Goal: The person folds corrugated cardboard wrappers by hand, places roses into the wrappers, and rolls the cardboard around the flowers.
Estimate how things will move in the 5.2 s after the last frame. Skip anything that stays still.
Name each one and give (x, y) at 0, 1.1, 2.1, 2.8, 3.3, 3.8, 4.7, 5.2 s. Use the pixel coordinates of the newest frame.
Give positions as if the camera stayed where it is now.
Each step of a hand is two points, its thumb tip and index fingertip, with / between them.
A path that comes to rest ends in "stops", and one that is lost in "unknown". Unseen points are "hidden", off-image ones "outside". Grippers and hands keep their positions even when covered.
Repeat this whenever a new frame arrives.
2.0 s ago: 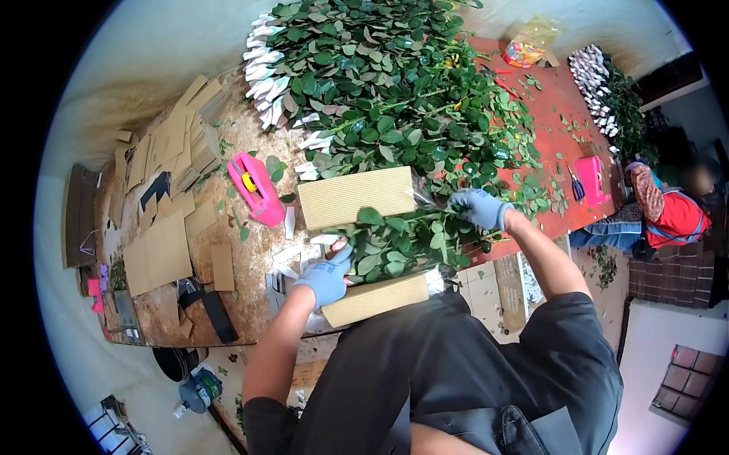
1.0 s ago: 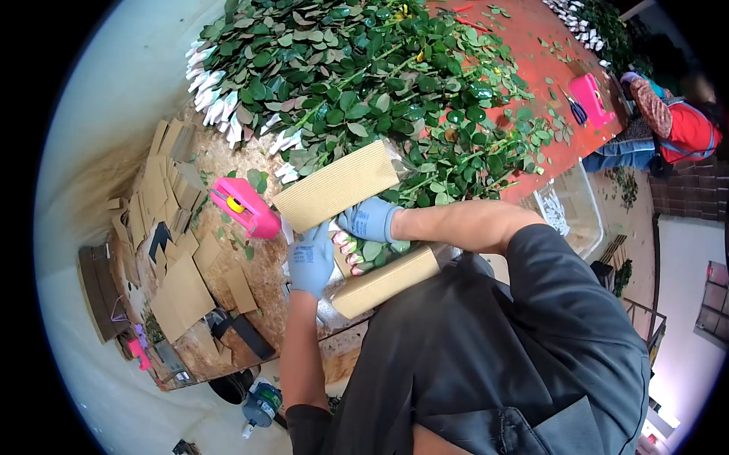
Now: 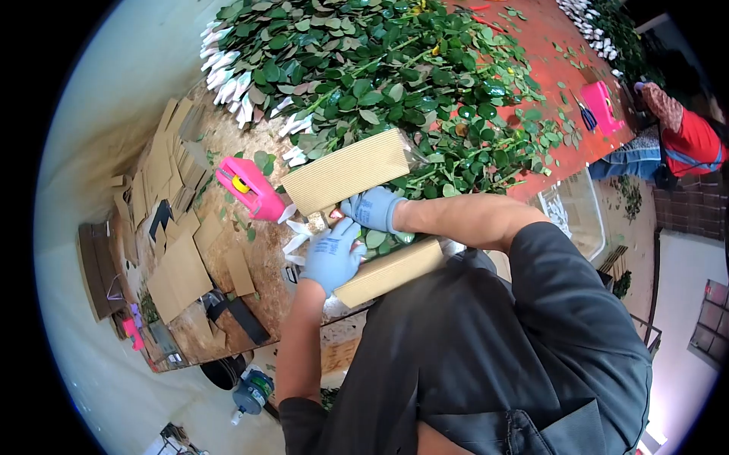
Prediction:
left hand: (355, 249)/(349, 237) (356, 247)/(351, 216) (347, 285)/(348, 279) (353, 328)/(353, 322) (379, 334)/(380, 329) (497, 324)/(491, 325) (527, 304)/(525, 297) (518, 306)/(517, 299)
right hand: (356, 211)/(352, 203) (415, 195)/(414, 188) (333, 329)/(302, 287) (355, 338)/(319, 316) (403, 348)/(362, 331) (518, 237)/(510, 244) (534, 193)/(533, 195) (527, 186)/(528, 195)

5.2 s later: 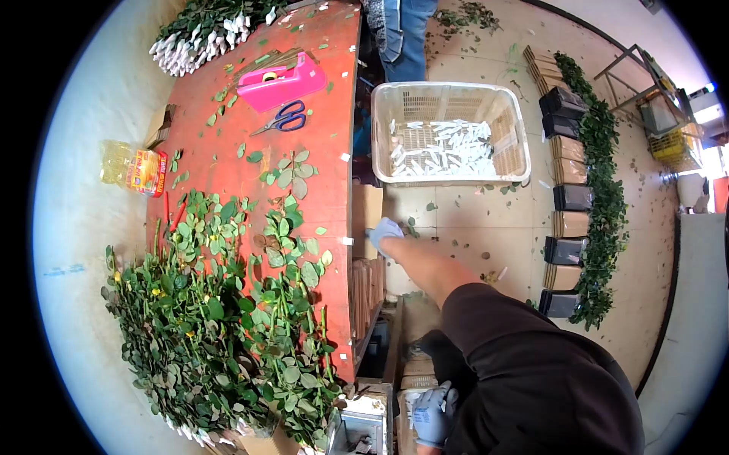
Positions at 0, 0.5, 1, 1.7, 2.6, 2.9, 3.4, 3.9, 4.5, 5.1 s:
large corrugated cardboard sheet: (367, 218) (365, 218) (418, 226) hidden outside outside outside (285, 447) (245, 449) outside
left hand: (456, 392)/(451, 384) (455, 392)/(449, 384) (456, 404)/(448, 394) (409, 437)/(385, 427) outside outside outside (337, 445)/(341, 446) (337, 444)/(342, 445) outside
right hand: (366, 231)/(381, 227) (368, 225)/(378, 218) (454, 226)/(454, 215) unknown

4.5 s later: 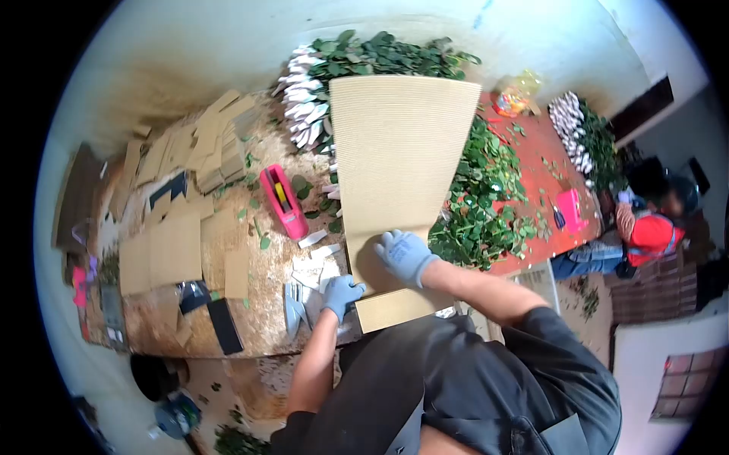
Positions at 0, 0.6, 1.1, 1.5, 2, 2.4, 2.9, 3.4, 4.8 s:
large corrugated cardboard sheet: (396, 188) (392, 193) (399, 236) (390, 248) (386, 246) (386, 248) (389, 247) (395, 245) (395, 245)
small rectangular cardboard piece: (237, 273) (237, 273) (237, 273) (237, 273) (237, 273) (236, 260) (318, 259) (376, 262) (378, 252)
left hand: (364, 287)/(352, 291) (412, 238)/(410, 211) (401, 218)/(393, 237) (348, 207)/(342, 214) (380, 298)/(375, 290) (245, 276)/(219, 266) (314, 260)/(314, 253) (369, 274)/(369, 268) (394, 303)/(385, 291)
right hand: (383, 260)/(385, 251) (373, 258)/(371, 252) (382, 267)/(376, 256) (380, 259)/(376, 253) (382, 260)/(377, 253) (381, 259)/(377, 254) (380, 258)/(375, 250) (382, 267)/(383, 268) (403, 150)/(400, 143)

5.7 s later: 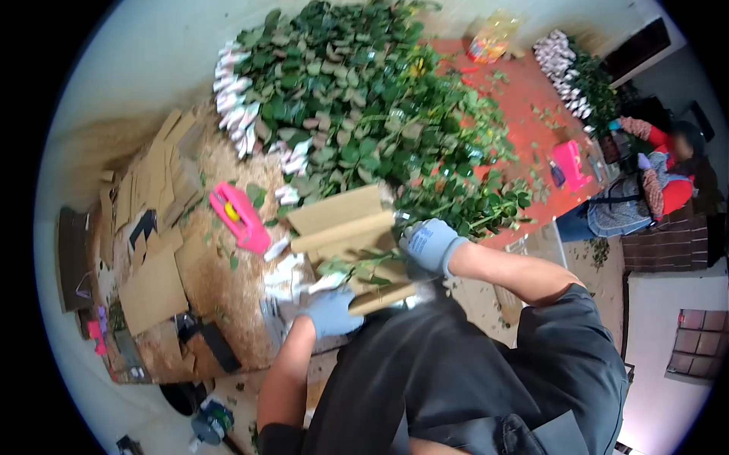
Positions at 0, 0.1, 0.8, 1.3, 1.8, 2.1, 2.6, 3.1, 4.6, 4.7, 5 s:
leafy long-stemmed rose: (404, 250) (397, 256) (387, 271) (393, 277) (394, 276) (390, 277) (390, 278) (395, 275) stops
leafy long-stemmed rose: hidden hidden hidden hidden hidden hidden hidden (393, 157) (402, 240) (401, 255) (394, 260)
left hand: (363, 320)/(353, 296) (363, 319)/(354, 296) (355, 318)/(352, 292) (333, 303)/(329, 292) (333, 306)/(324, 304) (299, 309)/(291, 310) (360, 322)/(355, 296) (353, 317)/(353, 299) stops
right hand: (413, 251)/(414, 249) (411, 256)/(413, 254) (348, 279)/(343, 273) (351, 293)/(348, 284) (353, 291)/(347, 283) (354, 287)/(345, 282) (354, 291)/(346, 285) (372, 165)/(372, 161) (421, 237)/(400, 230) (422, 249)/(406, 244) (405, 258)/(401, 246)

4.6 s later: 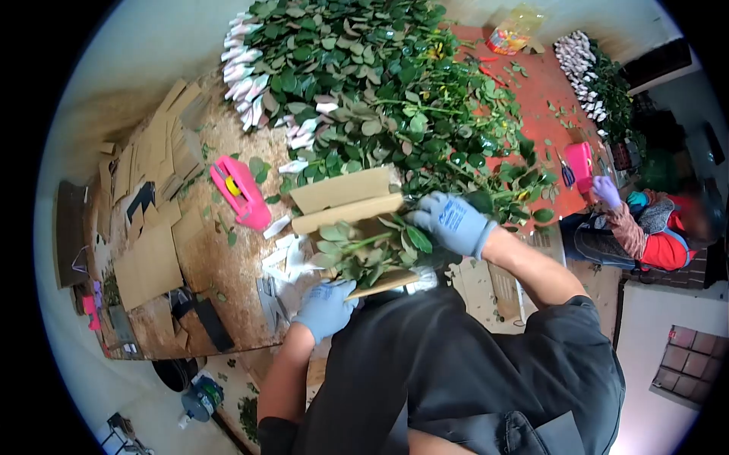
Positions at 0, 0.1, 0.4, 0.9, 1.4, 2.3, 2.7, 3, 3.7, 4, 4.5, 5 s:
leafy long-stemmed rose: (410, 227) (407, 242) (399, 247) (399, 255) (399, 255) (396, 253) (398, 251) (404, 247) (404, 247) hidden hidden hidden
leafy long-stemmed rose: hidden hidden hidden hidden hidden hidden hidden hidden (412, 133) (407, 230) (400, 233) (402, 235)
left hand: (356, 301)/(353, 287) (356, 300)/(353, 286) (357, 300)/(353, 285) (357, 304)/(352, 283) (330, 274)/(321, 274) (355, 310)/(346, 278) (360, 308)/(352, 273) (360, 309)/(350, 275) (361, 309)/(350, 276) (359, 306)/(347, 277) (359, 306)/(348, 276) (347, 292)/(339, 267)
right hand: (430, 226)/(409, 217) (429, 238)/(413, 231) (411, 245)/(408, 233) (356, 265)/(349, 260) (357, 262)/(350, 257) (350, 267)/(348, 263) (349, 270)/(341, 266) (361, 146)/(357, 131) (422, 148)/(415, 131) (417, 237)/(415, 231) (361, 248)/(359, 239) (352, 254)/(346, 247)

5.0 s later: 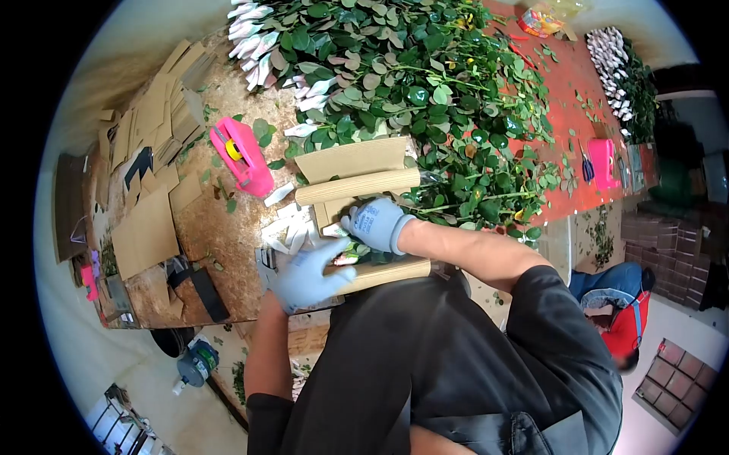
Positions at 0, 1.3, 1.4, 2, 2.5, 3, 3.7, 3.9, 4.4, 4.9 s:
leafy long-stemmed rose: hidden hidden hidden hidden (426, 85) (418, 179) (415, 206) stops
left hand: (351, 275)/(344, 244) (320, 274)/(310, 239) (357, 296)/(349, 251) (365, 289)/(355, 246) (362, 284)/(348, 245) (363, 285)/(347, 243) (364, 286)/(348, 246) (363, 288)/(347, 245) (326, 226)/(324, 209) (316, 224)/(313, 223)
right hand: (359, 230)/(353, 221) (351, 228)/(348, 224) (345, 231)/(351, 227) (343, 232)/(341, 221) (412, 80)/(411, 78) (466, 179)/(442, 159) (364, 231)/(365, 223) (352, 216)/(350, 207) (352, 211)/(351, 205) (351, 210)/(348, 203)

